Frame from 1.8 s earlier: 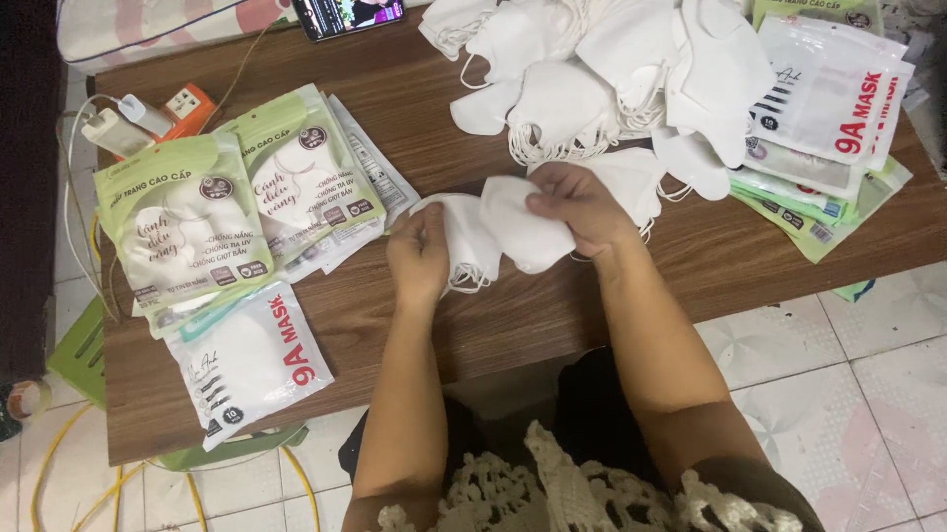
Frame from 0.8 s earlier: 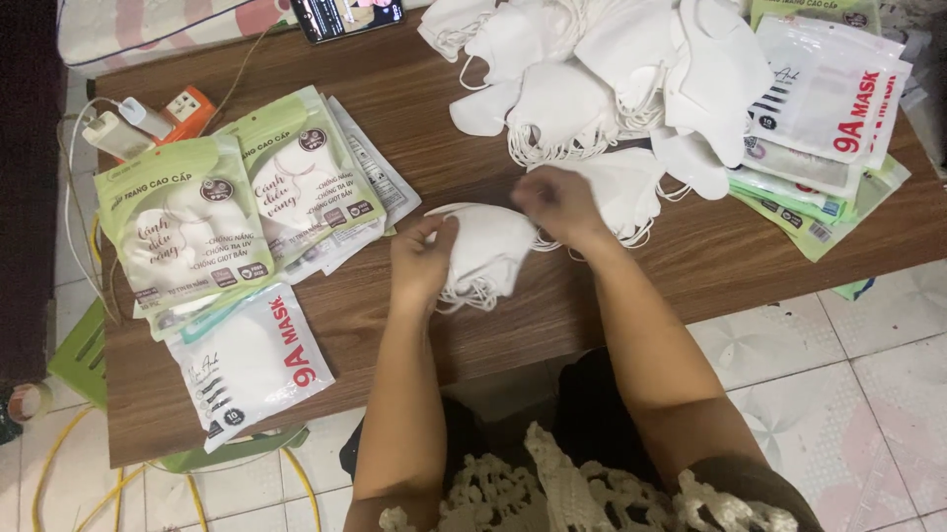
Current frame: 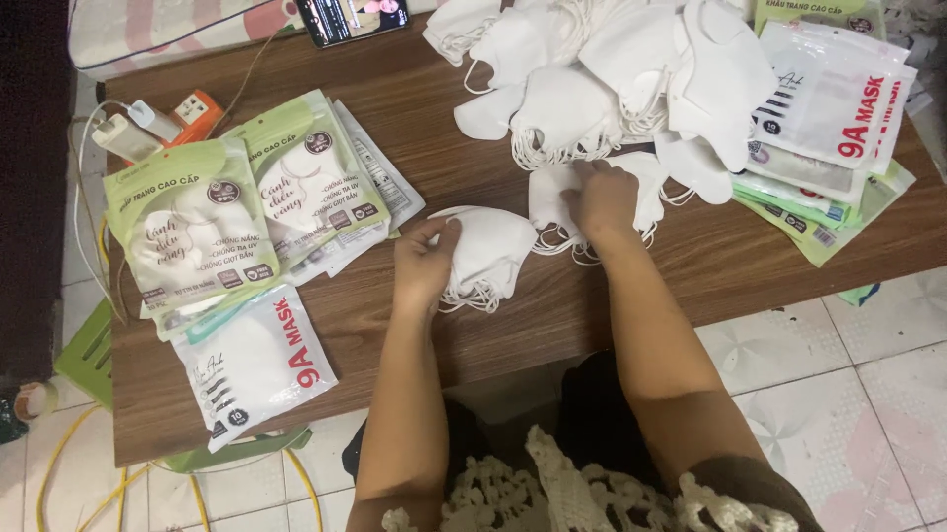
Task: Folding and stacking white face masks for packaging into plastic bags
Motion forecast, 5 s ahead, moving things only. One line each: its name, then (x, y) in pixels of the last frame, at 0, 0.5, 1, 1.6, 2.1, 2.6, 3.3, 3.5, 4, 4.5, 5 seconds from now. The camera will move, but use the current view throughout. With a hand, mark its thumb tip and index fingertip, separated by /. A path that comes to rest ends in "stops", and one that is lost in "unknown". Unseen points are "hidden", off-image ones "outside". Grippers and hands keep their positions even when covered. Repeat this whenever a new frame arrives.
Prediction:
stack of white face masks: (482, 257) (475, 248) (485, 258) (488, 255) (487, 256) (488, 254) (486, 252) (480, 250) (480, 258) (500, 251) (506, 254)
white face mask: (577, 195) (551, 186) (496, 247) (493, 245) (491, 248) (491, 246) (486, 245) (477, 245) hidden hidden hidden
white face mask: hidden hidden (596, 196) (596, 196) (568, 199) (565, 198) (553, 196) (517, 191) (409, 275) (331, 268) (369, 249)
white face mask: hidden hidden hidden hidden hidden hidden hidden hidden (616, 187) (616, 187) (568, 197)
left hand: (461, 226)/(465, 224) (449, 220)/(453, 218) (461, 218)/(466, 217) (459, 215)/(467, 218) (458, 217)/(466, 217) (456, 215)/(463, 217) (456, 217)/(462, 217) (451, 214)/(457, 216) (461, 215)/(465, 215) (476, 216)/(474, 214) (487, 221)/(486, 219)
right hand: (568, 192)/(576, 165) (568, 162)/(571, 160) (502, 218)/(503, 214) (567, 187)/(578, 161) (575, 191)/(581, 167) (582, 179)/(582, 168) (588, 169)/(589, 163) (590, 154)/(593, 147) (520, 207)/(521, 199) (558, 183)/(565, 173) (584, 188)/(596, 157)

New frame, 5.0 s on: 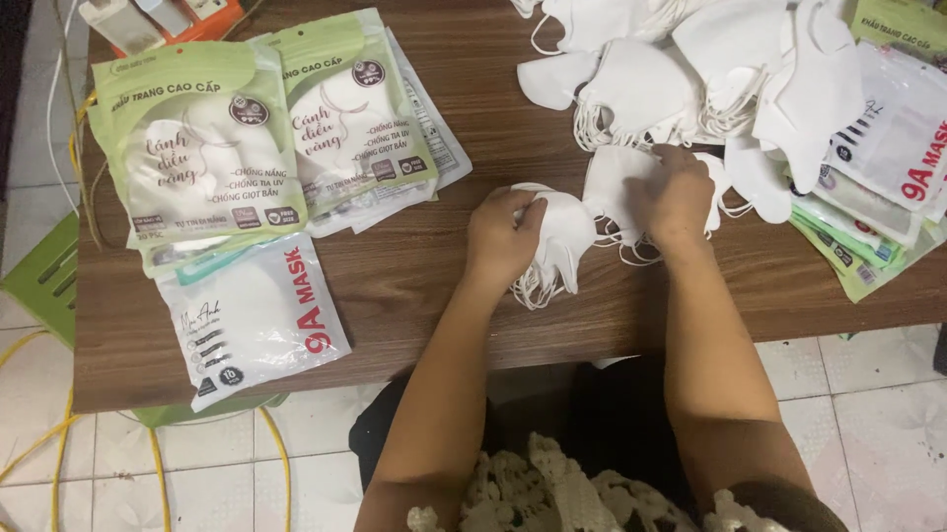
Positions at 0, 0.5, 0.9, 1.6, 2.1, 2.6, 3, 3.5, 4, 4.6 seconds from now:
stack of white face masks: (556, 241) (545, 232) (554, 232) (560, 216) (434, 162) (471, 184) (548, 214) (534, 211) (552, 244) (561, 234)
white face mask: (627, 189) (648, 151) (579, 217) (576, 213) hidden hidden hidden hidden hidden hidden
small bunch of white face masks: hidden hidden (472, 204) (472, 204) (507, 237) (519, 244) (624, 206) (618, 223) hidden hidden
white face mask: hidden hidden hidden hidden hidden hidden hidden (627, 192) (601, 237) (574, 226)
left hand: (544, 201)/(539, 199) (527, 194)/(520, 186) (527, 182)/(536, 180) (541, 200)/(542, 154) (399, 181)/(384, 156) (435, 192)/(427, 160) (525, 204)/(528, 177) (510, 200)/(526, 183) (563, 204)/(566, 203) (552, 198)/(561, 197)
right hand: (639, 182)/(658, 151) (681, 142)/(699, 136) (591, 190)/(595, 183) (562, 198)/(572, 181) (533, 200)/(559, 166) (515, 247)/(535, 201) (645, 205)/(658, 163) (645, 180)/(653, 165) (628, 215)/(625, 182) (606, 191)/(600, 180)

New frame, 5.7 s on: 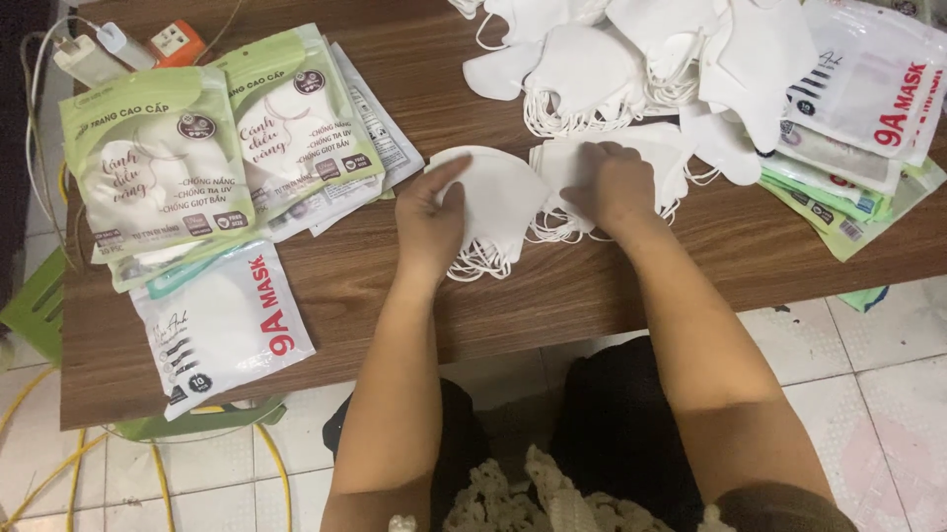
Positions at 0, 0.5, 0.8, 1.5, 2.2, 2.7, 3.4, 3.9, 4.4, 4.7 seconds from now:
stack of white face masks: (491, 205) (488, 203) (486, 204) (475, 197) (498, 228) (506, 234) (484, 216) (487, 216) (481, 215) (496, 229)
white face mask: (497, 198) (492, 197) (491, 197) (480, 190) hidden hidden hidden hidden hidden hidden
white face mask: (574, 177) (574, 174) (572, 176) (568, 161) (516, 225) (521, 236) (490, 209) (492, 209) (483, 208) hidden
white face mask: hidden hidden hidden hidden (622, 164) (622, 164) (622, 164) (575, 176) (547, 178) (509, 221)
left hand: (459, 190)/(471, 159) (450, 187)/(466, 172) (450, 188)/(468, 172) (449, 185)/(458, 166) (504, 178)/(502, 187) (494, 190)/(498, 187) (457, 176)/(465, 181) (460, 173)/(464, 180) (461, 175)/(464, 180) (479, 175)/(492, 186)
right hand: (572, 194)/(589, 149) (567, 196)/(591, 151) (570, 191)/(593, 151) (577, 157)/(597, 126) (502, 230)/(504, 170) (512, 205)/(512, 185) (580, 188)/(599, 149) (591, 179)/(595, 157) (557, 164)/(560, 155) (514, 203)/(518, 192)

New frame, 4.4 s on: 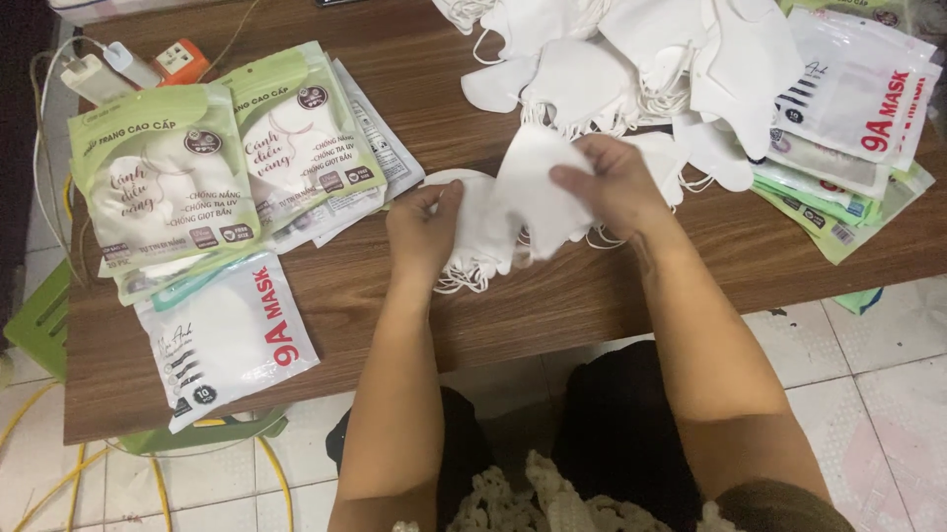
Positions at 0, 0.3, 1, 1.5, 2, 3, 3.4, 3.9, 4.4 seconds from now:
stack of white face masks: (479, 225) (495, 238) (485, 228) (479, 227) (496, 235) (487, 221) (484, 226) (471, 233) (481, 240)
white face mask: (545, 188) (508, 229) (492, 221) (485, 219) hidden hidden hidden hidden hidden
white face mask: hidden (617, 171) (569, 186) (570, 176) (509, 228) (495, 211) (492, 216) (477, 222) hidden
white face mask: hidden hidden hidden hidden (628, 171) (585, 184) (583, 182) (570, 169) (491, 227)
left hand: (459, 186)/(462, 190) (477, 185)/(490, 196) (464, 190)/(468, 194) (452, 189)/(457, 193) (472, 181)/(484, 193) (445, 177)/(451, 184) (450, 186)/(453, 190) (442, 195)/(445, 196) (452, 199)/(450, 200)
right hand: (554, 173)/(556, 165) (512, 212)/(516, 202) (576, 199)/(582, 157) (596, 154)/(603, 141) (520, 210)/(522, 202) (583, 185)/(591, 157) (600, 172)/(601, 161) (597, 154)/(595, 147) (519, 211)/(516, 183)

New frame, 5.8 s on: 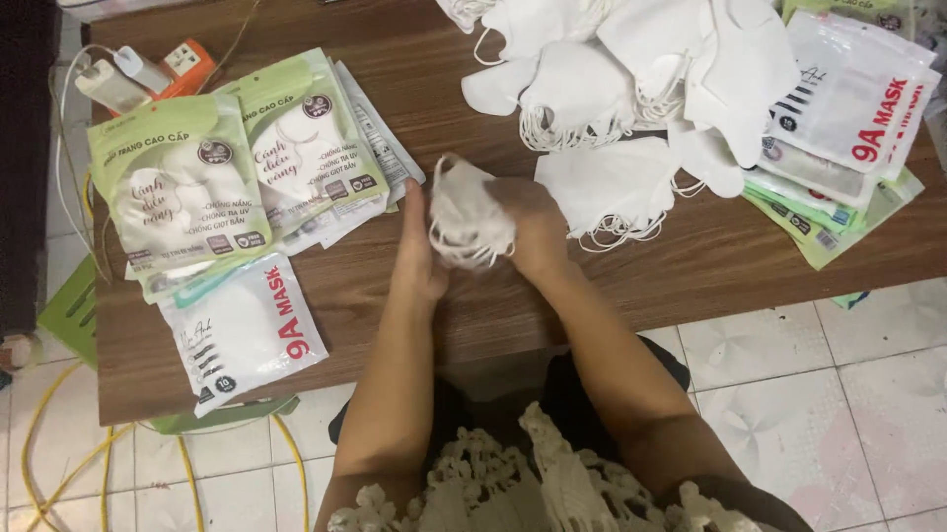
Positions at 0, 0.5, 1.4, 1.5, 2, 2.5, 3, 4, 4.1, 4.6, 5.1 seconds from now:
stack of white face masks: (469, 216) (465, 224) (501, 189) (485, 200) (455, 253) (456, 257) (461, 258) stops
left hand: (415, 170)/(464, 192) (452, 223)/(444, 194) (408, 199)/(436, 177) (384, 183)/(429, 164) (413, 180)/(452, 202) (424, 179)/(462, 195) (430, 183)/(471, 196) (422, 189)/(467, 214) (428, 184)/(470, 207) stops
right hand: (487, 204)/(482, 186) (505, 211)/(509, 158) (530, 178)/(541, 158) (503, 201)/(522, 173) (470, 268)/(477, 220) (492, 232)/(478, 206) (475, 252)/(472, 223) (473, 262)/(472, 223) (479, 258)/(476, 224) (472, 267)/(475, 223) (484, 240)/(477, 207)

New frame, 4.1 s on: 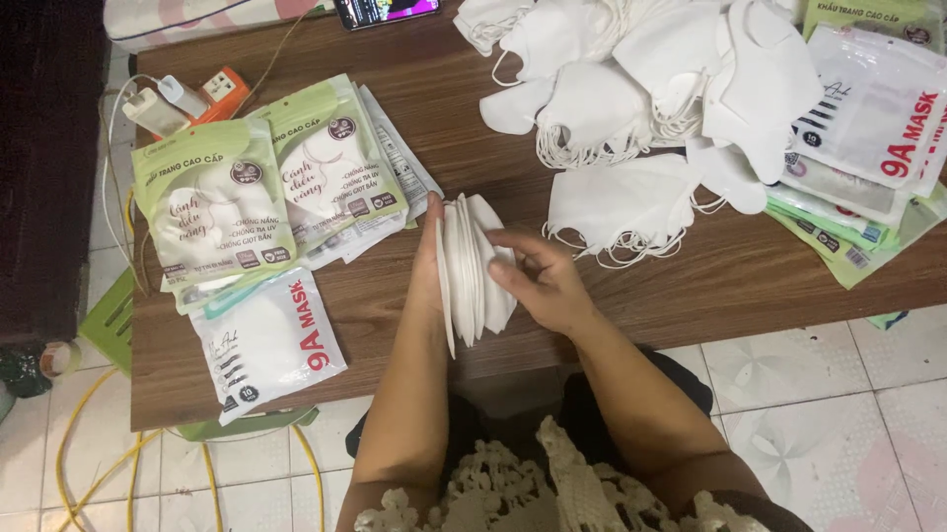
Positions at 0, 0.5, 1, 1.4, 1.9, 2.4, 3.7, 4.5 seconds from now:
right hand: (494, 272)/(491, 239) (487, 281)/(491, 239) (499, 255)/(493, 223) (495, 267)/(493, 236) (507, 250)/(497, 227) (507, 241)/(503, 204) (498, 253)/(494, 212) (483, 277)/(496, 206)

